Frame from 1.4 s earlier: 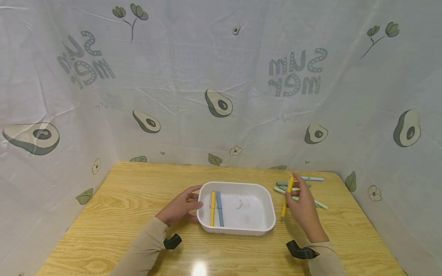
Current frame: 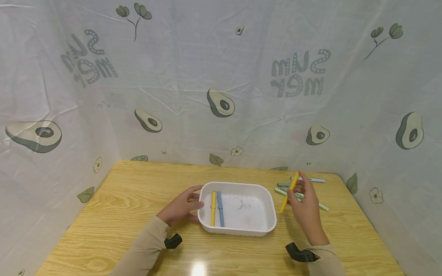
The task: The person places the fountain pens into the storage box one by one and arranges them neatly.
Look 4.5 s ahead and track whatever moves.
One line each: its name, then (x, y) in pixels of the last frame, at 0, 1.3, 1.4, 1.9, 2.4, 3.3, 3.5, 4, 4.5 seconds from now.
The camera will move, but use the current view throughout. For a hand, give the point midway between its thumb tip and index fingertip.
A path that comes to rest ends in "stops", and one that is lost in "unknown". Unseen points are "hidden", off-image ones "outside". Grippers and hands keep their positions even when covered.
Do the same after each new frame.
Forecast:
yellow fountain pen: (289, 192) (246, 202) (242, 203) (230, 207) (229, 209) stops
right hand: (297, 180) (251, 188) (247, 189) (234, 199) (232, 202) (232, 199) (244, 191) (285, 181) (296, 186)

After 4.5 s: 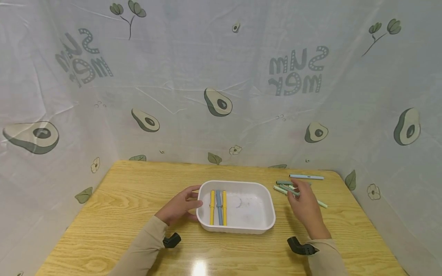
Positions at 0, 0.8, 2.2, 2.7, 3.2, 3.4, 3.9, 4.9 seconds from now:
light green fountain pen: (291, 195) (292, 197) (287, 210) (286, 211) (285, 214) (286, 213) (284, 202) (282, 192)
right hand: (294, 185) (297, 199) (292, 202) (290, 204) (289, 210) (289, 208) (288, 196) (287, 184)

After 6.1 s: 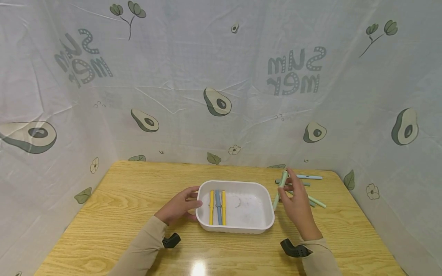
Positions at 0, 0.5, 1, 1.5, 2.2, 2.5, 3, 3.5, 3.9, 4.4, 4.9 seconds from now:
light green fountain pen: (280, 190) (280, 192) (283, 193) (284, 195) (287, 196) (285, 195) (282, 195) (272, 195) (265, 198) (257, 201) (242, 205)
right hand: (287, 178) (287, 178) (291, 180) (291, 180) (295, 181) (293, 180) (289, 179) (279, 181) (272, 183) (263, 187) (247, 192)

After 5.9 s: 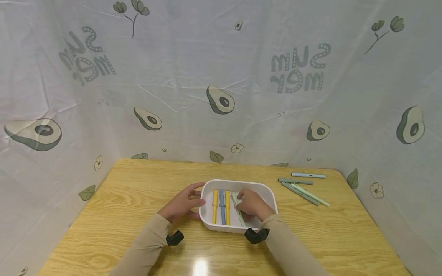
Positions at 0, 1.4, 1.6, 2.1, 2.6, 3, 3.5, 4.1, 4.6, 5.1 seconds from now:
dark gray-green fountain pen: (300, 194) (300, 194) (300, 194) (300, 192) (300, 192) (300, 192) (300, 191) (297, 197) (294, 198) (292, 201)
right hand: (241, 204) (280, 182) (293, 183) (302, 191) (302, 195) (304, 195) (306, 195) (302, 198) (298, 197) (294, 200)

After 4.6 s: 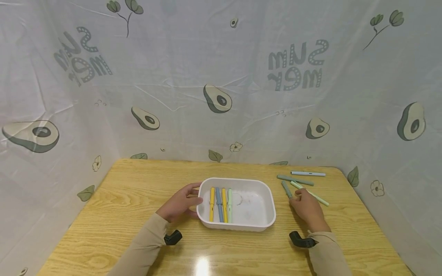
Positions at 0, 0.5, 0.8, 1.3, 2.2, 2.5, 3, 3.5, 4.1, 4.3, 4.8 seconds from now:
dark gray-green fountain pen: (291, 198) (289, 201) (283, 204) (283, 201) (280, 189) (281, 187) (283, 186) (283, 185) (282, 184) (281, 184) (280, 188)
right hand: (298, 195) (293, 198) (288, 203) (289, 193) (285, 176) stops

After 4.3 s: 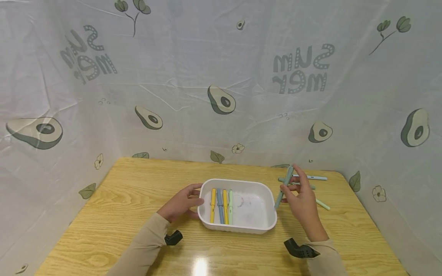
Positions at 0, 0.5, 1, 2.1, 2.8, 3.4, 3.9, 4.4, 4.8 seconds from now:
dark gray-green fountain pen: (284, 187) (282, 191) (270, 194) (240, 207) (236, 208) stops
light green fountain pen: (317, 201) (317, 201) (317, 201) (317, 201) (317, 201) (317, 201) (317, 201) (317, 201) (308, 197)
right hand: (290, 175) (290, 176) (276, 180) (244, 198) (240, 198) (272, 181) (301, 183) (315, 191) (317, 196)

